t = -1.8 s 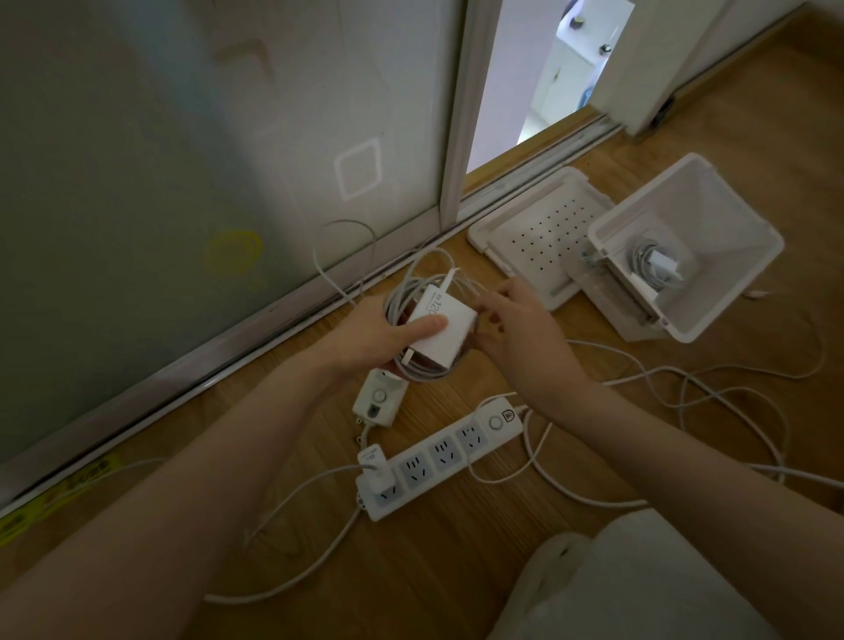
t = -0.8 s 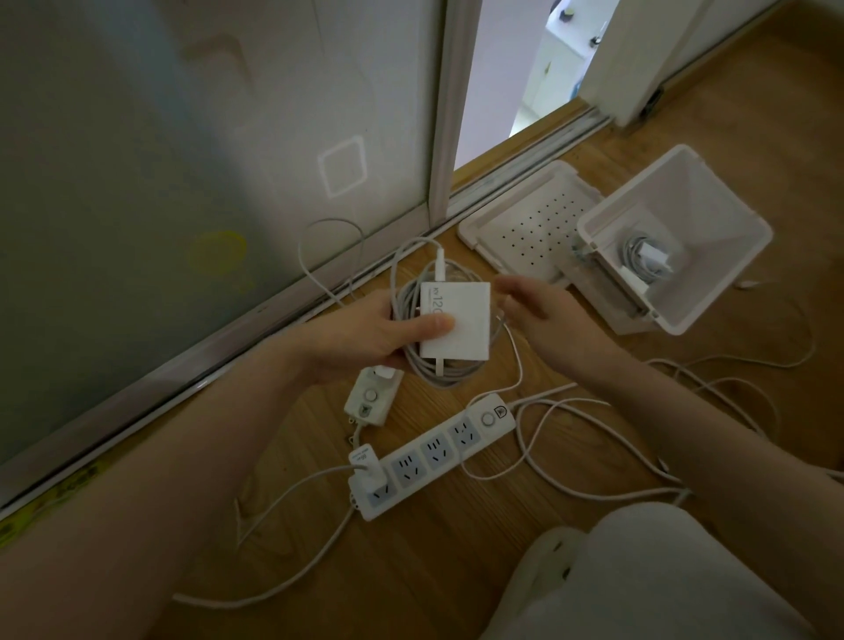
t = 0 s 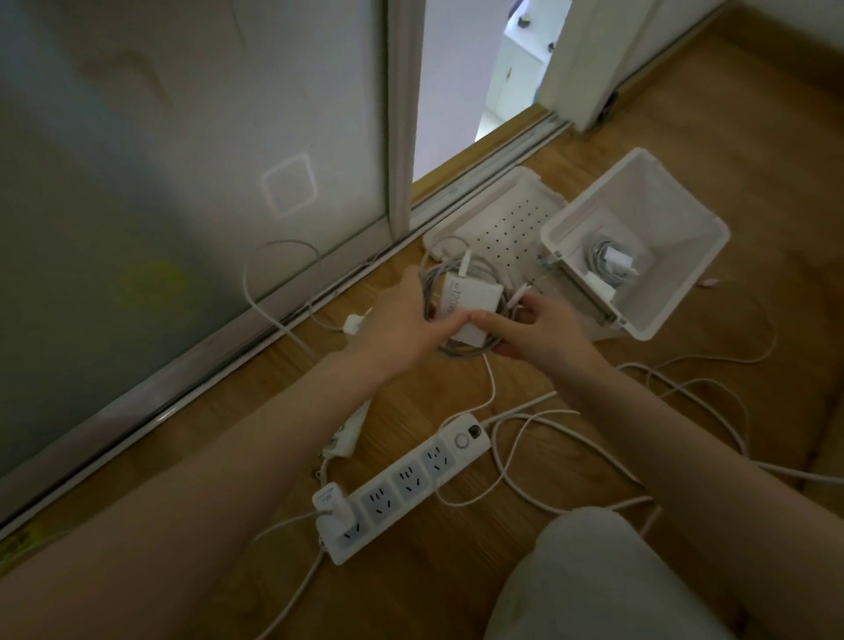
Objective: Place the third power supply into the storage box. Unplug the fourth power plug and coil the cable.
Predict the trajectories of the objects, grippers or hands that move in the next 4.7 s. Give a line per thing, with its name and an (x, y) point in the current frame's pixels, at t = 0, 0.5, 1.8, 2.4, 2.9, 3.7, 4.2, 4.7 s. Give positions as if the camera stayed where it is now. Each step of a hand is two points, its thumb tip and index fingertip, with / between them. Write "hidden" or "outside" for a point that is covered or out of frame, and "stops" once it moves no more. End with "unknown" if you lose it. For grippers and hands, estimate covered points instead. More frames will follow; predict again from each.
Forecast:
large white 120W charger with cable: (470, 309) (663, 253) (589, 256) stops
white charger with outlined label and cable: (334, 508) (334, 508) (334, 508) (334, 508) (339, 513) (379, 453) hidden hidden
white plastic storage box: (629, 248) (653, 232) (655, 230) (627, 256) stops
white four-socket power strip: (404, 486) (404, 486) (404, 486) (404, 486) (404, 486) (429, 437) (451, 432) (459, 435)
left hand: (472, 312)/(438, 284) (553, 266)/(573, 239) (567, 269)/(582, 259) (369, 321)/(379, 315) (325, 447)/(332, 431) (353, 451)/(352, 425) (391, 484)/(389, 419) (396, 483)/(395, 447)
right hand: (474, 314)/(481, 299) (663, 251)/(683, 243) (606, 263)/(617, 257) (424, 374)/(403, 360) (348, 523)/(317, 469) (355, 461)/(374, 446) (366, 470)/(366, 444) (375, 479)/(390, 468)

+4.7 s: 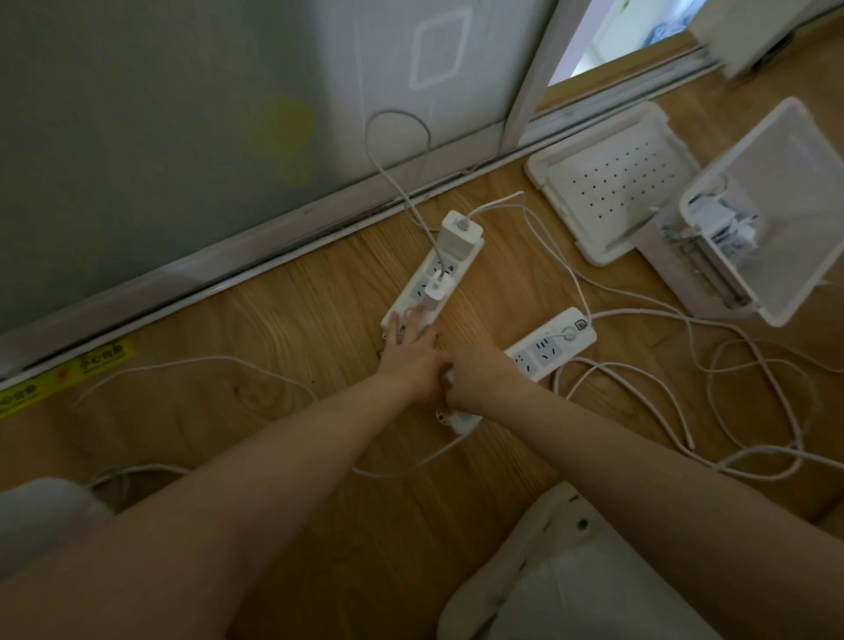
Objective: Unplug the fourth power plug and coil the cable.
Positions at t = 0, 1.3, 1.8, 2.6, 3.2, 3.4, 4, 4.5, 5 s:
white charger with outlined label and cable: hidden (552, 244) (528, 84) (668, 38) (676, 24) outside (597, 92) (571, 80) (559, 179)
white four-socket power strip: (520, 366) (531, 383) stops
left hand: (453, 394)/(454, 362) (587, 227)/(590, 255) (508, 49)/(539, 95) (711, 10)/(683, 70) (676, 61)/(663, 25) outside (596, 132)/(577, 99) (547, 88)/(572, 101) (598, 152)/(557, 186)
right hand: (440, 383)/(453, 378) (542, 292)/(558, 233) (560, 278)/(574, 324) (686, 30)/(730, 59) outside outside (667, 39)/(650, 80) (555, 176)/(539, 206) (569, 204)/(577, 233)

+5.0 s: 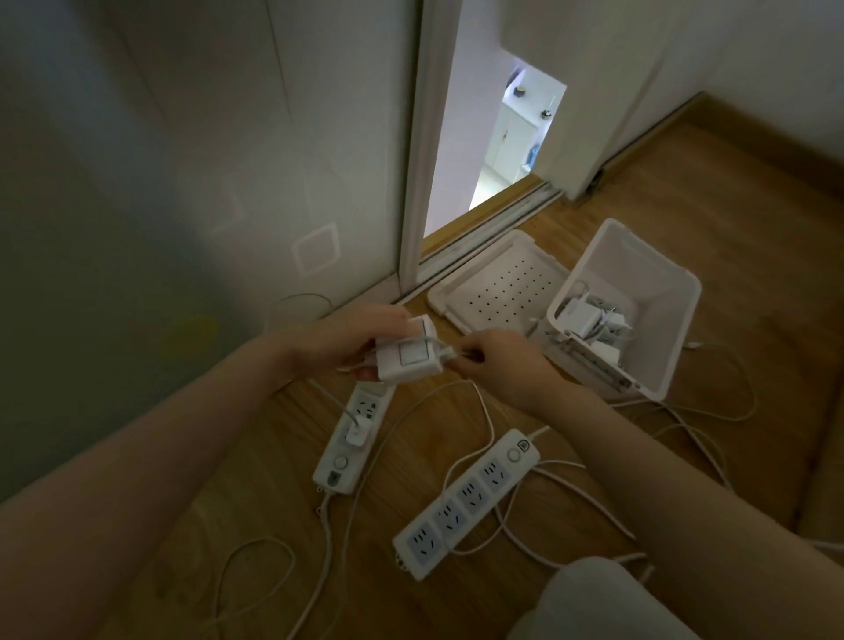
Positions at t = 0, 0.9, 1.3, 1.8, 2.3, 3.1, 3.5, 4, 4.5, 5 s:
white charger with outlined label and cable: (409, 351) (377, 266) (384, 391) (383, 290) (395, 293) (400, 247) (378, 233) (406, 339) (455, 276) (379, 270)
left hand: (429, 331)/(415, 350) (364, 252)/(397, 254) (406, 357)/(391, 384) (372, 258)/(369, 283) (390, 279)/(422, 291) (393, 210)/(385, 234) (366, 220)/(394, 219) (428, 295)/(426, 342) (486, 240)/(464, 253) (364, 235)/(353, 251)
right hand: (437, 354)/(455, 371) (381, 389)/(388, 419) (429, 378)/(464, 383) (403, 313)/(400, 332) (420, 382)/(426, 401) (450, 225)/(439, 267) (404, 313)/(405, 345) (411, 371)/(436, 383) (477, 247)/(485, 266) (411, 271)/(398, 295)

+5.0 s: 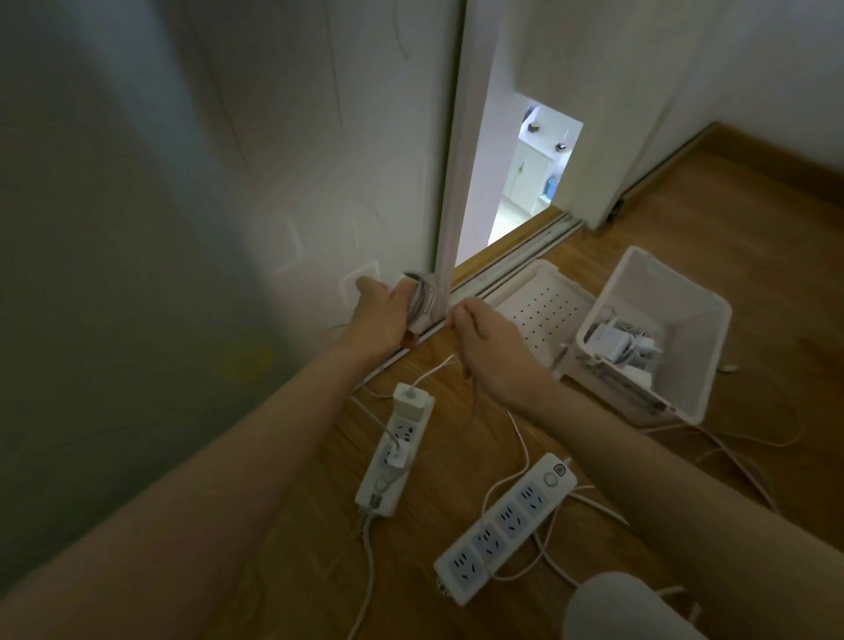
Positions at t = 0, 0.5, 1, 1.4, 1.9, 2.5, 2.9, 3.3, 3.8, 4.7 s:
white charger with outlined label and cable: (421, 302) (414, 317) (375, 263) (420, 323) (471, 317) (462, 270) (460, 250) (474, 224) (427, 337) (395, 310)
left hand: (406, 272)/(395, 286) (400, 307)/(434, 313) (361, 252)/(391, 255) (429, 289)/(447, 325) (492, 281)/(496, 293) (457, 227)/(437, 255) (433, 225)/(451, 253) (472, 205)/(511, 204) (438, 298)/(423, 319) (374, 296)/(404, 301)
right hand: (451, 302)/(441, 324) (425, 388)/(451, 421) (399, 314)/(435, 340) (444, 394)/(473, 409) (474, 338)/(474, 352) (485, 217)/(494, 249) (483, 252)/(474, 266) (477, 312)/(492, 339) (466, 287)/(485, 317) (412, 414)/(403, 422)

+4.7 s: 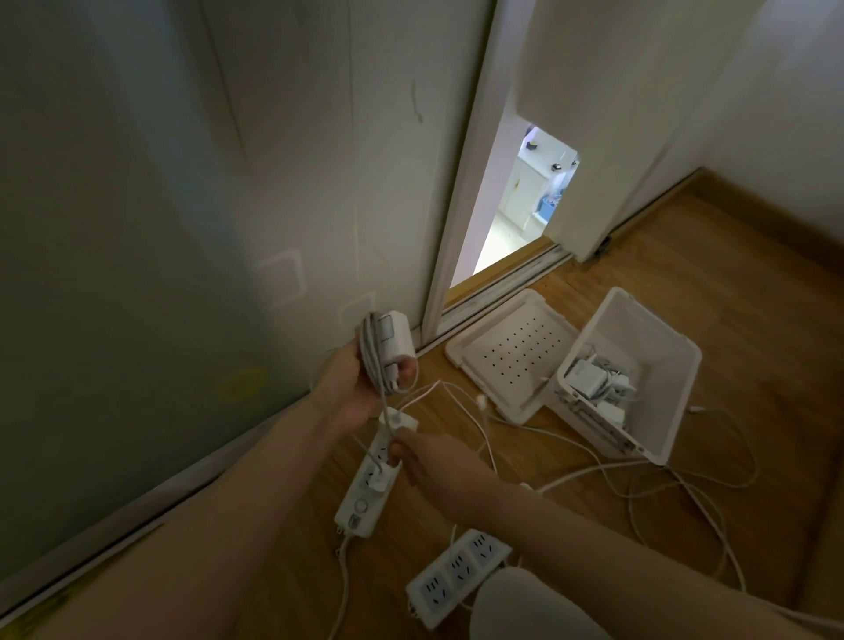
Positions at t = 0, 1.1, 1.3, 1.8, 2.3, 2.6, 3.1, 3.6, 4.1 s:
white charger with outlined label and cable: (389, 343) (402, 395) (403, 381) (422, 393) (404, 354) (406, 341) (419, 346) (423, 352) (423, 344)
left hand: (370, 329)/(398, 335) (410, 334)/(434, 353) (385, 315)/(394, 349) (432, 409)/(432, 369) (411, 350)/(399, 353) (405, 335)/(422, 344) (431, 346)/(421, 340) (426, 347)/(432, 344) (418, 335)/(427, 332)
right hand: (398, 446)/(389, 451) (434, 400)/(408, 351) (403, 402)/(407, 366) (426, 410)/(418, 364) (425, 379)/(414, 356) (401, 394)/(394, 410) (410, 407)/(401, 424) (430, 397)/(424, 394) (443, 389)/(422, 385)

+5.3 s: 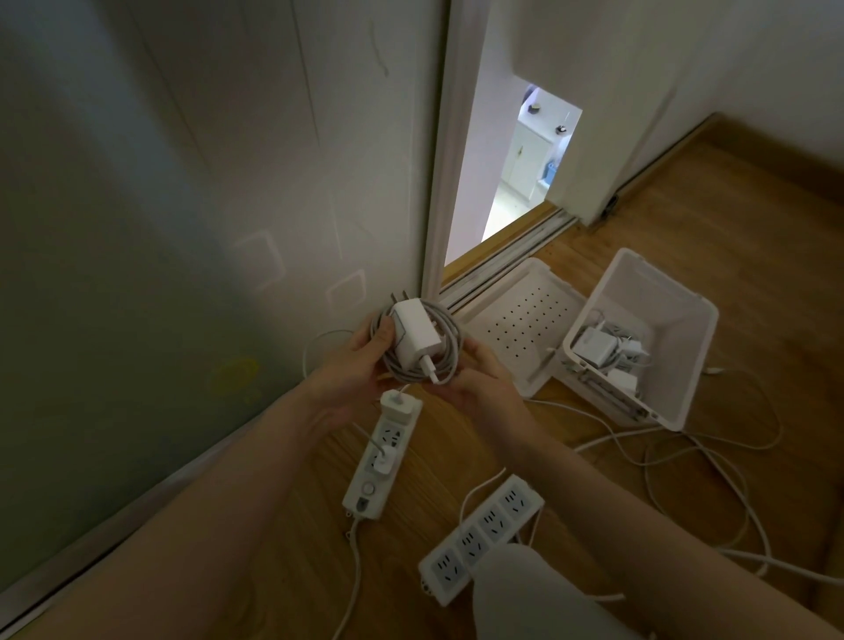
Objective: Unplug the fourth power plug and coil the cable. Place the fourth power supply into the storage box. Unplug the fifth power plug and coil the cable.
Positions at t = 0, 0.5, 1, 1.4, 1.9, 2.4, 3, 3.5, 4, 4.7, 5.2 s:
white charger with outlined label and cable: (415, 334) (434, 344) (432, 350) (452, 354) (455, 378) (491, 374) (598, 349) (593, 360) stops
left hand: (395, 317)/(417, 307) (420, 322)/(428, 318) (439, 338)/(416, 327) (459, 344)/(432, 332) (462, 368)/(443, 364) (505, 374)/(484, 346) (608, 345)/(592, 323) (567, 356)/(575, 344) (551, 364)/(579, 345) (393, 392)/(387, 396) (376, 454)/(373, 448)
right hand: (433, 379)/(439, 335) (451, 358)/(456, 326) (447, 366)/(451, 312) (470, 371)/(463, 356) (495, 383)/(490, 385) (517, 376)/(522, 348) (607, 356)/(612, 338) (609, 366)/(622, 354) (594, 365)/(605, 355) (427, 398)/(402, 378) (389, 412)/(407, 412)

